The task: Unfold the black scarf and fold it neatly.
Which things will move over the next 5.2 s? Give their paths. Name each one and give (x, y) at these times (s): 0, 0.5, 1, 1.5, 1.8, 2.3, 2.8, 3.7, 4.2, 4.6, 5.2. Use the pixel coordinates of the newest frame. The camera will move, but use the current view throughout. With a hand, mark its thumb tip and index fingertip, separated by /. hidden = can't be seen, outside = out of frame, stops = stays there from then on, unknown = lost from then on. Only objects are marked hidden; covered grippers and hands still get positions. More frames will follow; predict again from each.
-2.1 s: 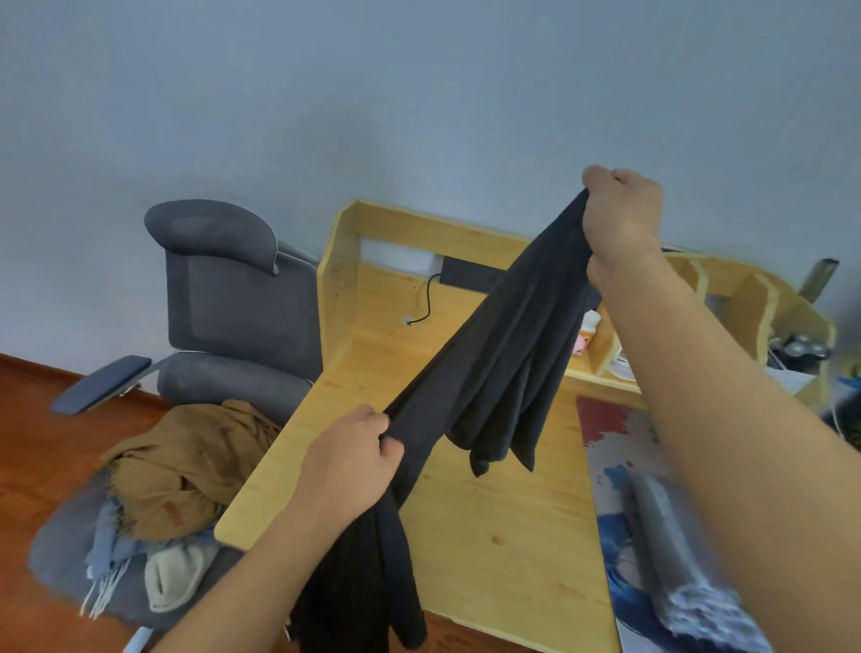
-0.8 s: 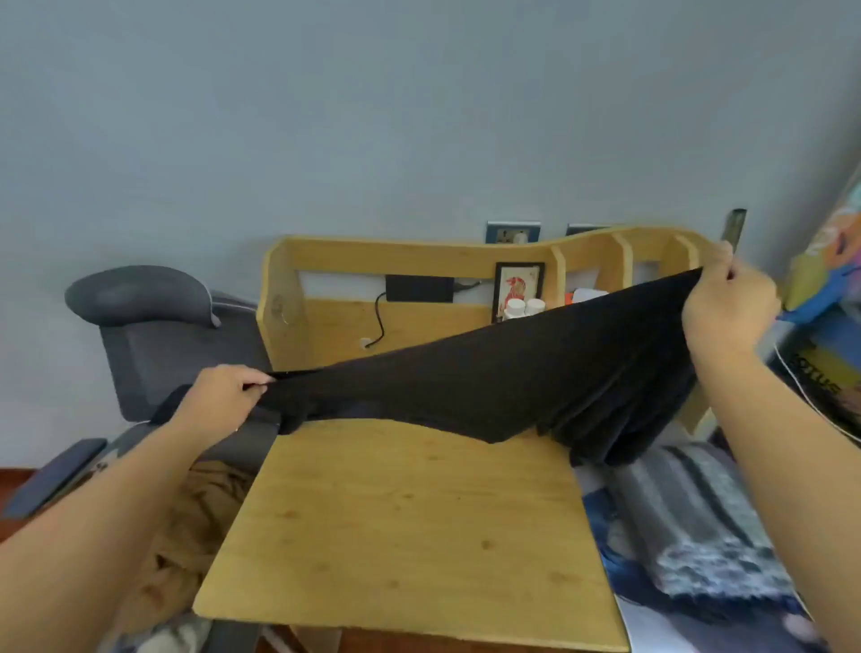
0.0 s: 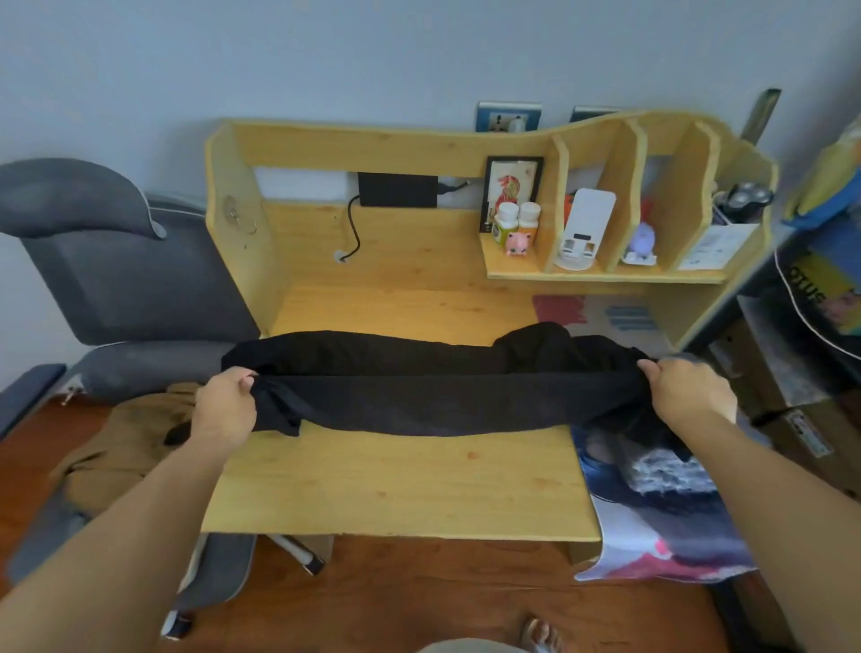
black scarf: (451, 388) (450, 390) (453, 385) (408, 464) (409, 441) (445, 439) (448, 434) (477, 456) (485, 455) (481, 454) (488, 459)
left hand: (238, 382)/(250, 378) (251, 367)/(258, 367) (315, 375)/(320, 378) (358, 380)/(369, 379) (336, 357)/(348, 367) (357, 368)/(368, 378) (331, 375)/(349, 350) (452, 362)/(447, 364) (453, 377)/(454, 373) (414, 356)/(449, 335) (451, 373)/(452, 371)
right hand: (650, 356)/(666, 389) (649, 329)/(652, 362) (612, 318)/(617, 357) (418, 384)/(431, 405) (440, 342)/(424, 346) (477, 332)/(480, 353) (478, 326)/(494, 349) (491, 349)/(530, 366) (509, 330)/(523, 345) (494, 339)/(530, 357) (519, 336)/(542, 359)

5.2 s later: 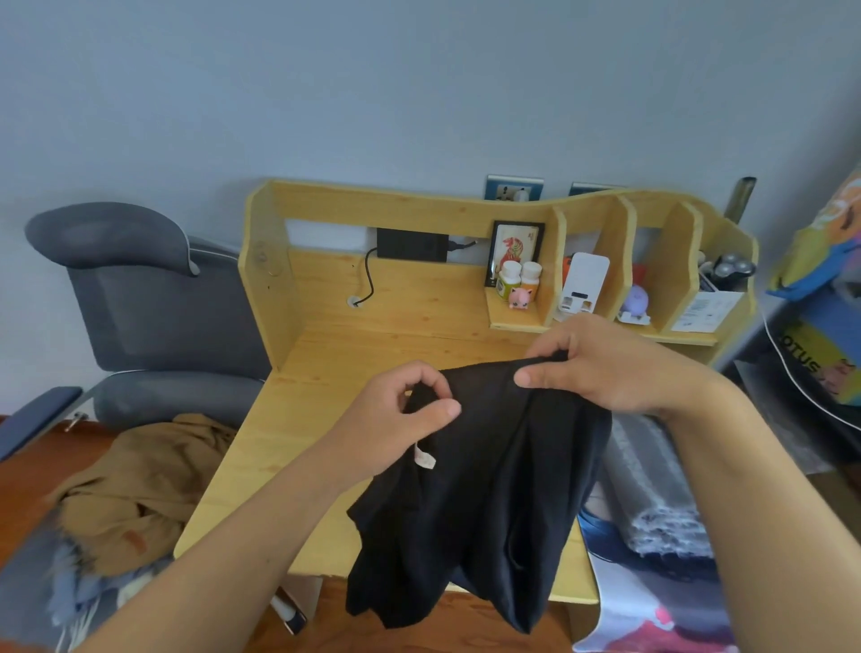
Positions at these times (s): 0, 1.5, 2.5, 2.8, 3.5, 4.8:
black scarf: (482, 487) (446, 448) (445, 415) (436, 334) (472, 337) (420, 486)
left hand: (451, 406)/(452, 403) (302, 401)/(321, 417) (283, 310)/(298, 300) (260, 115)/(274, 105) (236, 262)/(232, 261) (202, 515)/(199, 503)
right hand: (513, 374)/(533, 395) (537, 326)/(542, 335) (544, 303)/(545, 304) (524, 211)/(550, 234) (493, 300)/(509, 312) (705, 454)/(683, 465)

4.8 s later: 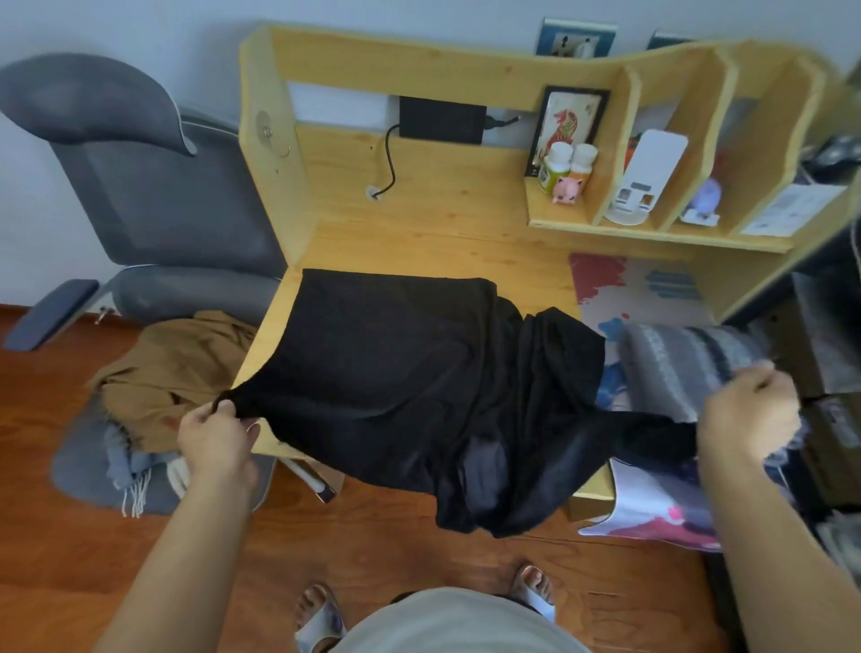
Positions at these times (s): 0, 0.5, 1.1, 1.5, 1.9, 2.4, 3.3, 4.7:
black scarf: (451, 390) (481, 401) (475, 417) (476, 414) (483, 414) (481, 426) (497, 390) (524, 389)
left hand: (230, 409)/(226, 397) (362, 287)/(382, 278) (395, 271)/(391, 295) (406, 314)/(388, 331) (407, 301)/(399, 327) (416, 297)/(420, 321) (369, 314)/(393, 307) (407, 354)/(407, 339)
right hand: (775, 372)/(740, 381) (382, 144)/(341, 205) (386, 211)/(350, 244) (421, 287)/(410, 290) (407, 286)/(407, 296) (409, 333)/(416, 326) (572, 179)/(566, 183) (429, 370)/(421, 337)

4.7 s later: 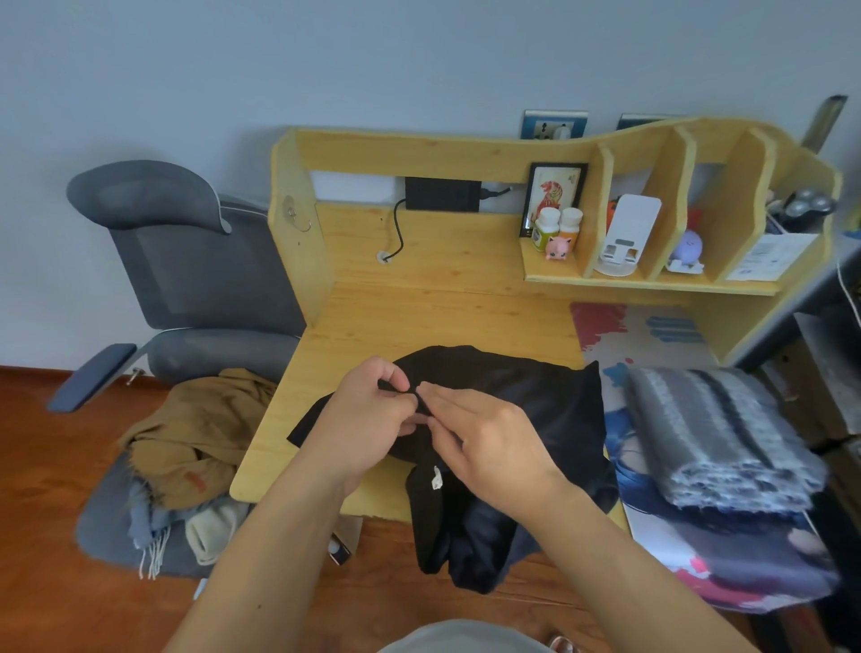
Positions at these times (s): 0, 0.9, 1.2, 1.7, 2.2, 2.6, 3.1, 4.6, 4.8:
black scarf: (518, 431) (509, 457) (554, 391) (612, 317) (625, 298) (610, 290) (573, 283) (527, 359) (508, 357)
left hand: (410, 401)/(411, 387) (512, 340)/(503, 301) (570, 269)/(581, 240) (620, 202)/(602, 203) (606, 190)/(597, 218) (504, 257)/(514, 282) (454, 238)/(472, 248) (483, 209)/(492, 221) (443, 234)/(455, 248)
right hand: (431, 415)/(423, 385) (525, 282)/(521, 313) (670, 103)/(651, 138) outside outside outside outside (457, 236)/(435, 196) (476, 225)/(481, 246)

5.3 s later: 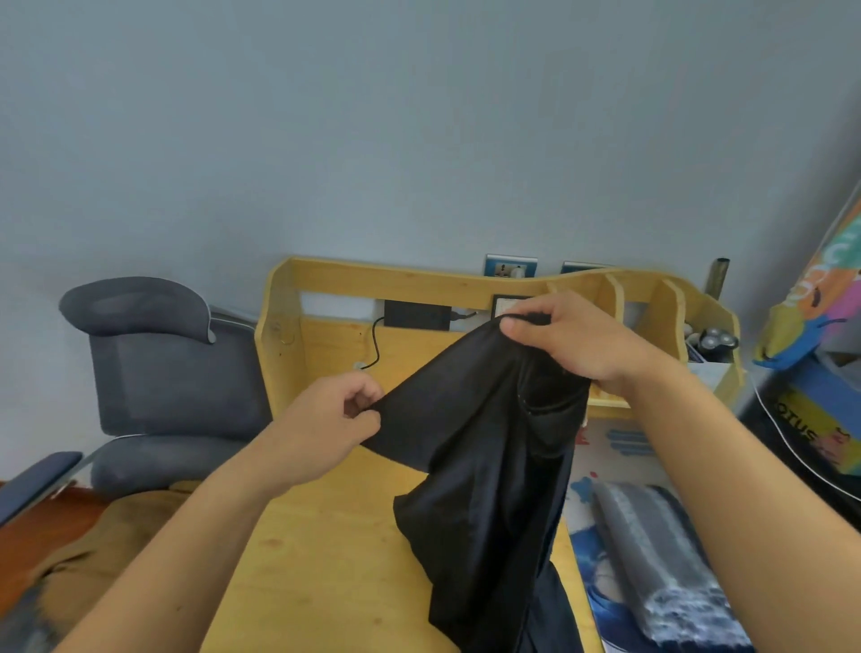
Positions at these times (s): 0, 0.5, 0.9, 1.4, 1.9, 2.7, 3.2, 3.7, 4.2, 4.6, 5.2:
black scarf: (484, 471) (495, 477) (471, 486) (477, 488) (485, 506) (347, 541) (405, 541) (416, 556) (429, 522) (452, 476) (431, 367)
left hand: (376, 415)/(388, 417) (375, 396)/(384, 401) (355, 375)/(338, 373) (353, 395)/(353, 381) (340, 432)/(349, 437) (249, 373)/(253, 378) (278, 369)/(256, 385) (271, 364)/(260, 363) (264, 324)/(250, 320) (286, 260)/(280, 261) (303, 152)/(306, 159)
right hand: (500, 323)/(489, 334) (526, 324)/(515, 327) (515, 351)/(500, 352) (523, 349)/(507, 346) (530, 391)/(533, 404) (425, 406)/(428, 426) (566, 372)/(554, 396) (570, 468)/(554, 457) (601, 346)/(595, 346) (603, 284)/(589, 284) (570, 197)/(563, 202)

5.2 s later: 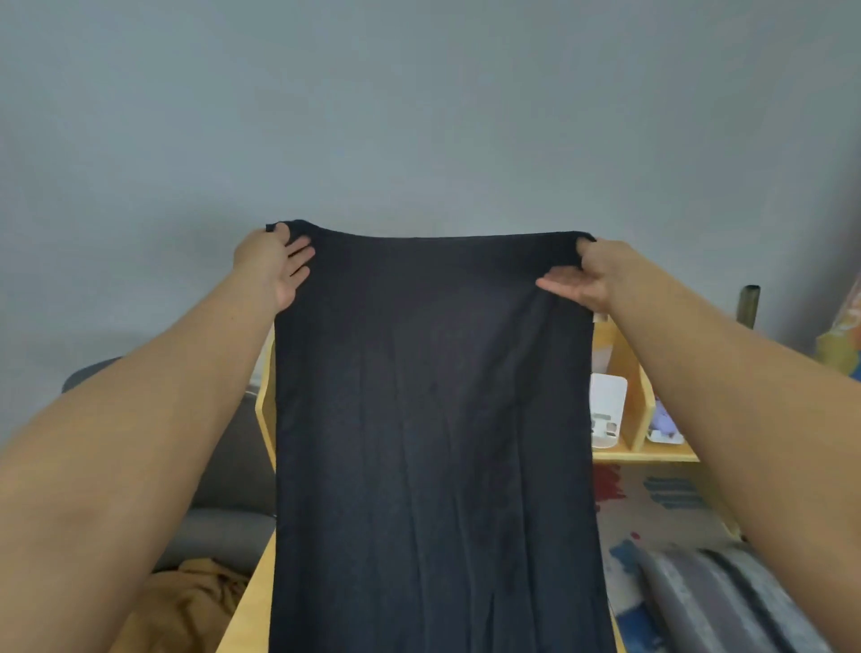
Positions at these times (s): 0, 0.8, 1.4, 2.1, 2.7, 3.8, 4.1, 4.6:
black scarf: (437, 444) (424, 520) (432, 638) (427, 587) (433, 621) (428, 646) outside outside
left hand: (287, 229)/(293, 232) (263, 363)/(273, 367) outside (275, 528)/(284, 521) outside outside outside outside
right hand: (574, 248)/(567, 252) (566, 362)/(554, 364) outside (563, 507)/(557, 499) outside outside outside outside

